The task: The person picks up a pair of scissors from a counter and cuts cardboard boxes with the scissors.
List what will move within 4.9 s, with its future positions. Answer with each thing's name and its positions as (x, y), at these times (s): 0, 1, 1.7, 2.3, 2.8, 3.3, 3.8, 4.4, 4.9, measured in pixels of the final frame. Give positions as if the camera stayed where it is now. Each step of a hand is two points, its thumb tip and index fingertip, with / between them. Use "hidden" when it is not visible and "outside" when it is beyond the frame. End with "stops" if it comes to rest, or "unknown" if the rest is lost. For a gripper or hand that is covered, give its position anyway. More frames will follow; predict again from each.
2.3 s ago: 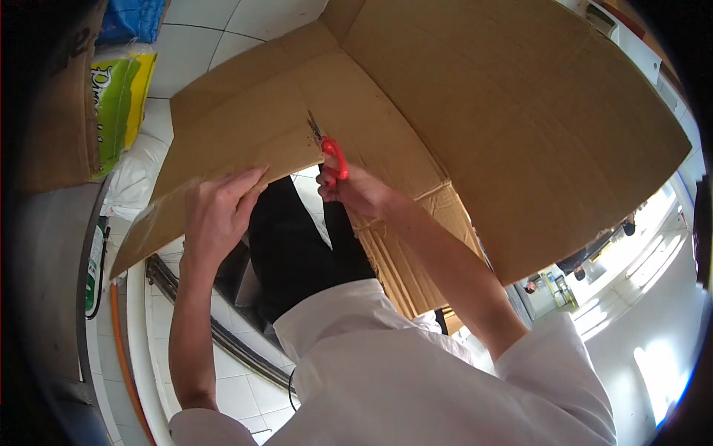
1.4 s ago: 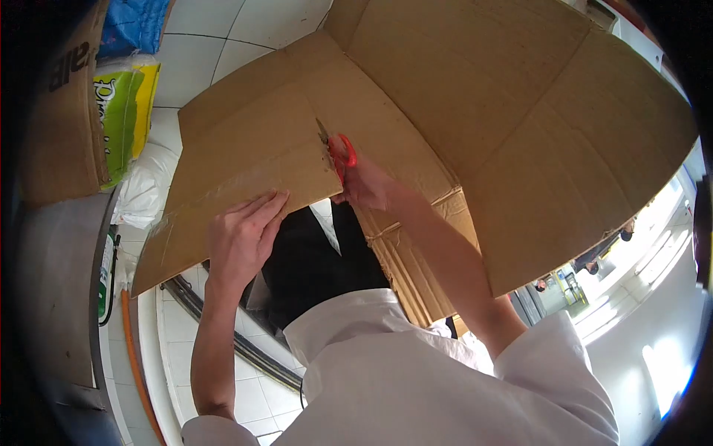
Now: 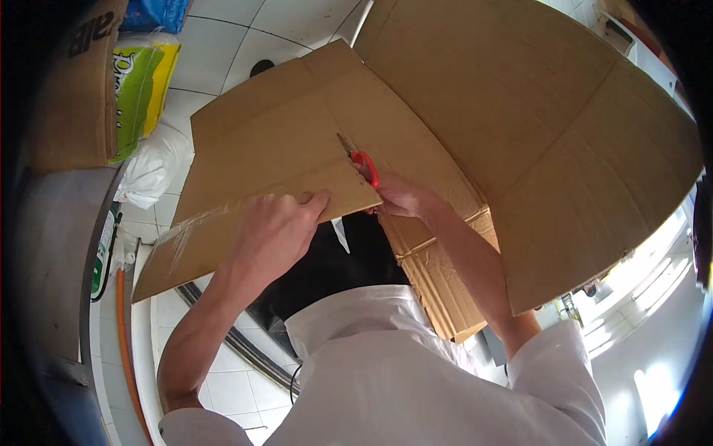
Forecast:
red-handled scissors: (358, 161) (343, 157) (324, 164) (329, 146) (337, 138) hidden hidden hidden (345, 118)
large flattened cardboard box: (435, 156) (424, 160) (406, 158) (415, 145) (410, 128) (410, 120) (414, 117) (406, 119) (415, 117)
left hand: (310, 218)/(320, 197) (289, 242)/(301, 219) (227, 213)/(235, 182) (267, 240)/(278, 210) (264, 222)/(281, 197) (275, 209)/(293, 184) (284, 206)/(301, 181) (260, 208)/(274, 180) (273, 205)/(278, 178)
right hand: (356, 166)/(347, 176) (348, 154)/(333, 180) (322, 164)/(318, 183) (315, 144)/(301, 155) (317, 125)/(307, 136) (324, 121)/(316, 132) (327, 124)/(319, 132) (317, 137)/(306, 142) (341, 94)/(349, 121)

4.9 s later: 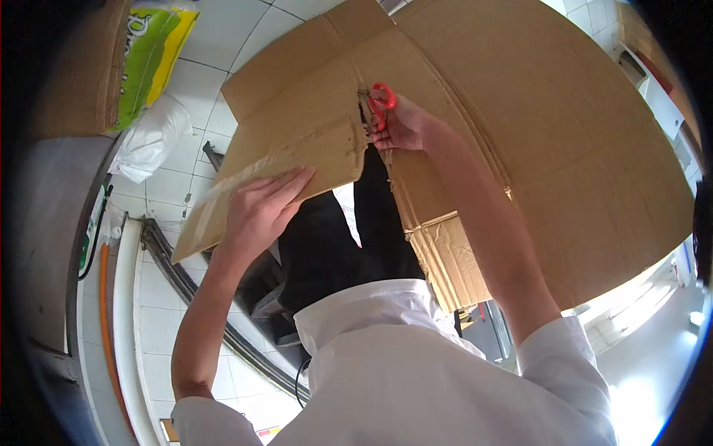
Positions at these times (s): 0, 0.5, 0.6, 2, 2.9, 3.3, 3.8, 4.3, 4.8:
red-handled scissors: (375, 111) (357, 112) (358, 115) (343, 122) (354, 111) (358, 115) (351, 103) (351, 105) (349, 100)
large flattened cardboard box: (457, 125) (421, 117) (425, 117) (437, 117) (418, 100) (410, 103) (405, 91) (404, 93) (410, 91)
left hand: (299, 193)/(310, 166) (294, 173)/(301, 147) (280, 158)/(282, 133) (258, 115)/(263, 89) (294, 167)/(300, 140) (290, 190)/(296, 165) (302, 203)/(305, 165) (243, 99)/(239, 91) (250, 131)/(248, 115)
right hand: (374, 87)/(379, 115) (354, 94)/(360, 121) (350, 105)/(360, 126) (339, 118)/(341, 131) (355, 91)/(351, 129) (357, 92)/(349, 131) (340, 84)/(352, 116) (347, 104)/(345, 113) (347, 83)/(351, 112)

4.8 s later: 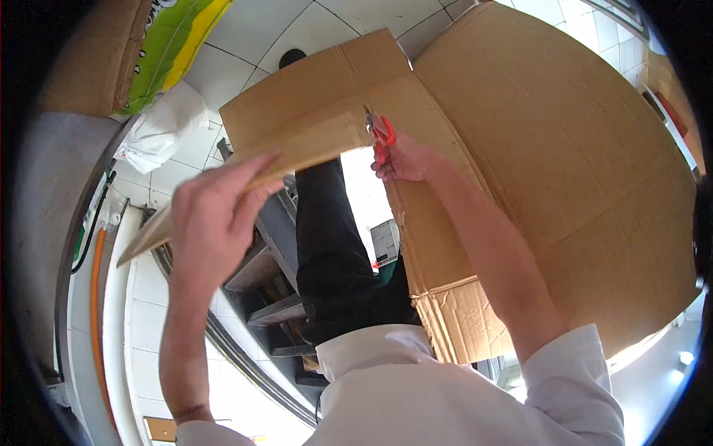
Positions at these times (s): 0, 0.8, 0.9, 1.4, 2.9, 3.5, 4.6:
red-handled scissors: (380, 134) (375, 121) (375, 119) (374, 120) (371, 107) (371, 114) (367, 120)
large flattened cardboard box: (468, 162) (423, 151) (420, 151) (408, 152) (403, 123) (372, 138) (407, 140)
left hand: (272, 177)/(270, 155) (288, 235)/(293, 200) (296, 242)/(300, 209) (285, 229)/(291, 197) (269, 236)/(269, 204) (280, 235)/(286, 209) (170, 123)/(160, 109)
right hand: (380, 114)/(380, 147) (374, 98)/(371, 133) (370, 97)/(371, 130) (367, 105)/(374, 129) (362, 88)/(373, 115) (362, 95)/(374, 122) (362, 121)/(368, 136)

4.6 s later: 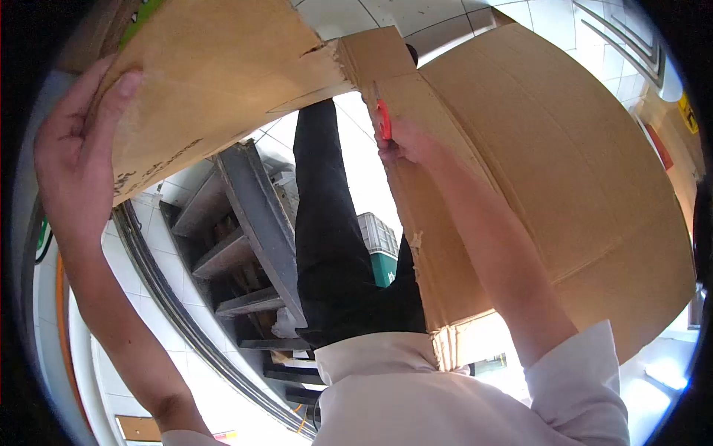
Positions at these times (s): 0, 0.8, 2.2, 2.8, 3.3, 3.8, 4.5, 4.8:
red-handled scissors: (382, 114) (370, 91) (368, 115) (406, 138) (412, 154) (415, 158) (427, 214) (401, 205)
large flattened cardboard box: (481, 167) (481, 110) (461, 141) (501, 173) (506, 197) (495, 191) (500, 199) (495, 200)
left hand: (134, 86)/(126, 63) (251, 259)/(255, 231) (79, 315)/(81, 291) (100, 305)/(101, 291) (165, 346)/(163, 303) (360, 134)/(351, 104) (340, 132)/(334, 128) (337, 146)/(332, 140)
right hand: (376, 114)/(380, 132) (359, 76)/(364, 107) (361, 109)/(371, 126) (406, 124)/(412, 150) (414, 139)/(416, 161) (417, 144)/(413, 168) (438, 202)/(417, 236) (397, 197)/(399, 225)

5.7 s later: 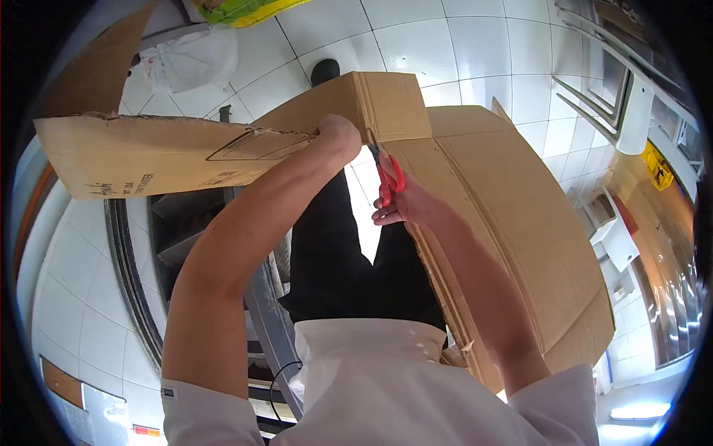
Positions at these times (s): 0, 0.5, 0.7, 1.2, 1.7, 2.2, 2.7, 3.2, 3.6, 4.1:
red-handled scissors: (384, 169) (389, 167) (387, 174) (390, 165) (364, 181) (385, 193) (421, 217) (429, 207) (419, 202) (424, 196)
large flattened cardboard box: (468, 201) (479, 196) (479, 198) (481, 195) (488, 197) (490, 202) (532, 243) stops
left hand: (342, 139)/(339, 138) (342, 145)/(337, 144) (335, 145)/(334, 144) (324, 144)/(324, 141) (329, 155)/(330, 151) (324, 131)/(322, 131) (362, 164)/(357, 158) (357, 163)/(356, 160) (353, 165)/(353, 164) (350, 171)/(352, 168)
right hand: (388, 152)/(384, 191) (385, 150)/(386, 176) (375, 166)/(384, 186) (386, 151)/(389, 180) (353, 162)/(362, 190) (379, 184)/(384, 216) (416, 217)/(407, 233) (434, 202)/(415, 221) (424, 194)/(408, 215) (423, 182)/(414, 200)

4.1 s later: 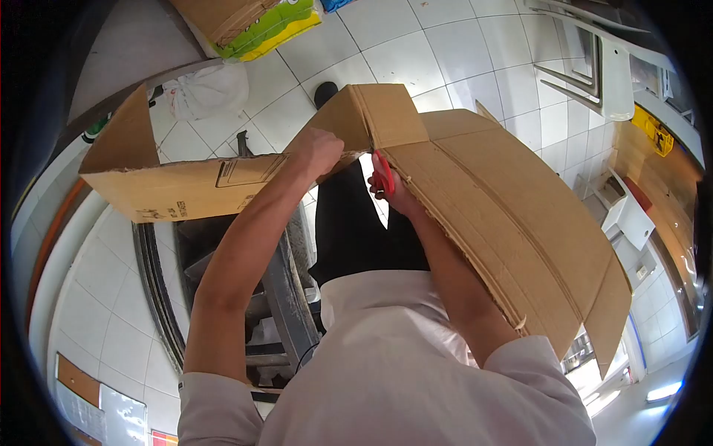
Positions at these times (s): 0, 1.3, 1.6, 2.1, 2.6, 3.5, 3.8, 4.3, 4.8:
red-handled scissors: (381, 167) (376, 161) (368, 167) (379, 162) (384, 171) (409, 194) (426, 198) (468, 221) (501, 239)
large flattened cardboard box: (488, 195) (475, 213) (481, 201) (491, 196) (489, 194) (495, 117) (500, 119) (523, 142) (566, 146)
left hand: (322, 154)/(324, 153) (332, 171)/(330, 175) (322, 180)/(322, 180) (335, 189)/(335, 183) (328, 181)/(329, 178) (399, 94)/(398, 78) (405, 114)/(400, 91) (451, 133)/(449, 112) (513, 84)/(500, 62)
right hand: (376, 155)/(376, 172) (371, 148)/(374, 172) (364, 154)/(367, 175) (374, 151)/(380, 178) (381, 159)/(382, 188) (406, 188)/(409, 223) (431, 193)/(432, 227) (472, 219)/(466, 246) (509, 242)/(487, 255)

